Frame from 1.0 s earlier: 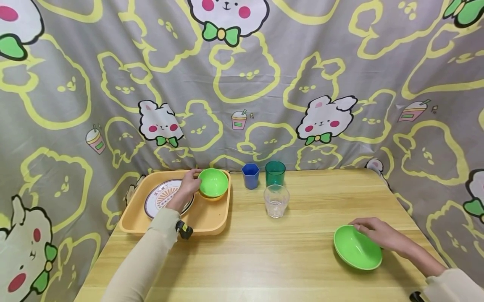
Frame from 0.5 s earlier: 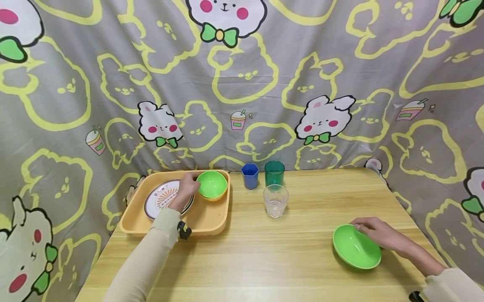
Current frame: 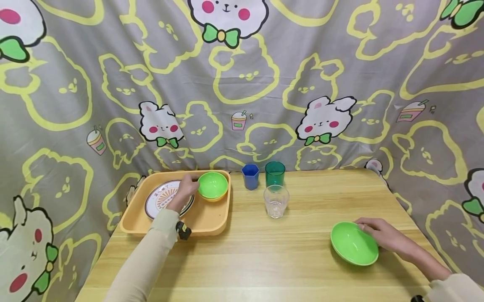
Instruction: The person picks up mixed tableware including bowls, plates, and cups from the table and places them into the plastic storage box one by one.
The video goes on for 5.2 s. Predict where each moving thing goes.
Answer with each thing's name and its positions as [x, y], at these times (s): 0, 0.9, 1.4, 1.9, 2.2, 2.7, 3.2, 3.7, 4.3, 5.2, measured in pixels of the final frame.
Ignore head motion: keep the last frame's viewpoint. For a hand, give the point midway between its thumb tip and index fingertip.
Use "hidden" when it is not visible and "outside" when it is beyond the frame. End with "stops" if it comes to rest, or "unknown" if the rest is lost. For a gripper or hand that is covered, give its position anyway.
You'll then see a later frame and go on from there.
green plastic bowl: [354, 243] [349, 218] [336, 205] [314, 192] [304, 190] [294, 187] [282, 183] [272, 185] [265, 186] [261, 187]
left hand: [198, 182] [196, 173] [201, 172] [208, 172] [213, 172] [223, 172] [236, 174] [247, 176] stops
right hand: [359, 227] [364, 205] [354, 194] [332, 184] [322, 182] [311, 179] [300, 177] [289, 178] [282, 180] [278, 180]

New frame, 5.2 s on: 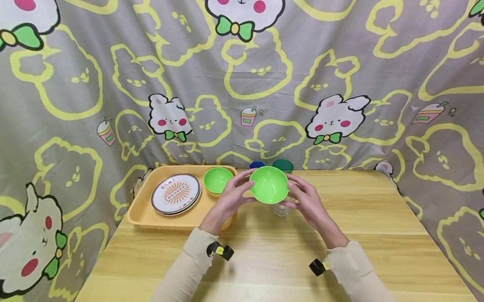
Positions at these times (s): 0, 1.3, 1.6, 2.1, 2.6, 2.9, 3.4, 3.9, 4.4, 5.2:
green plastic bowl: [269, 185] [219, 175] [216, 175] [219, 177] stops
clear tumbler: [281, 209] [281, 209] [281, 209] [281, 209] [281, 209] [281, 209] [286, 200] [286, 200] [286, 202] [297, 200]
left hand: [255, 176] [209, 170] [206, 169] [207, 172] [207, 171] [205, 172] [205, 172] [204, 175] [205, 171] [207, 166]
right hand: [287, 179] [293, 190] [294, 191] [296, 193] [295, 196] [292, 197] [290, 198] [288, 198] [288, 199] [298, 198]

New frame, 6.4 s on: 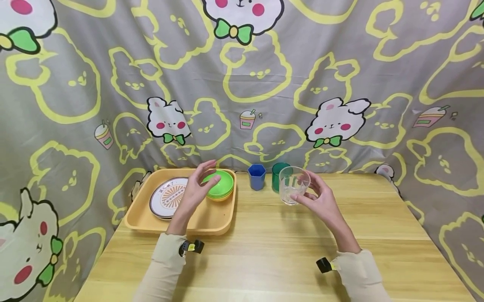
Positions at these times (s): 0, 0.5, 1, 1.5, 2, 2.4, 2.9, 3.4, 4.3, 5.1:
clear tumbler: [293, 185] [286, 183] [278, 182] [272, 184] [267, 188] [264, 188] [261, 190] [252, 193] [226, 197] [215, 207]
left hand: [217, 169] [230, 171] [241, 175] [253, 179] [259, 182] [259, 182] [258, 184] [249, 187] [224, 190] [211, 203]
right hand: [299, 184] [292, 181] [285, 180] [278, 182] [274, 185] [271, 186] [267, 187] [258, 190] [263, 189] [282, 177]

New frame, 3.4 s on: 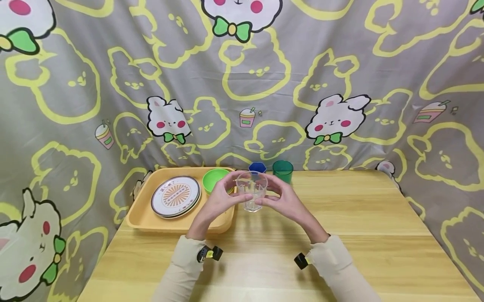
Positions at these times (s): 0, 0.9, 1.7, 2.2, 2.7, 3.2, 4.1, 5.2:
clear tumbler: [252, 191] [227, 194] [216, 205] [217, 208] stops
left hand: [250, 185] [224, 188] [212, 202] [213, 204] [214, 206] [213, 207] [212, 208] [206, 204]
right hand: [258, 187] [263, 186] [282, 174] [296, 168] [296, 172] [290, 172] [285, 172] [290, 169]

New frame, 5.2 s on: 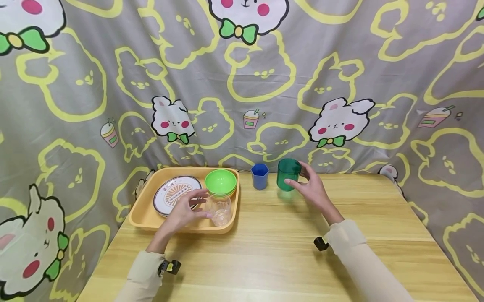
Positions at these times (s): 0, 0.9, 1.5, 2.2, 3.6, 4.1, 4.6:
translucent dark green cup: [288, 174] [285, 173] [281, 175] [276, 175] [266, 182] [265, 183] [249, 185]
left hand: [209, 204] [217, 189] [226, 184] [241, 179] [261, 180] [260, 181] [245, 181]
right hand: [293, 171] [290, 171] [286, 173] [283, 174] [273, 182] stops

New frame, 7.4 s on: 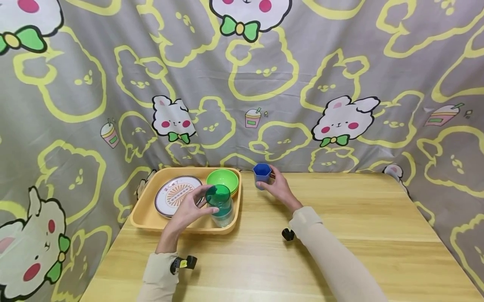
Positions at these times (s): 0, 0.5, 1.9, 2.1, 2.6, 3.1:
blue hexagonal cup: [262, 176] [261, 177] [273, 179] [274, 177] [272, 177] [270, 176]
left hand: [215, 199] [214, 199] [215, 188] [216, 185] [223, 179] [236, 178]
right hand: [264, 174] [263, 175] [275, 174] [275, 173] unknown

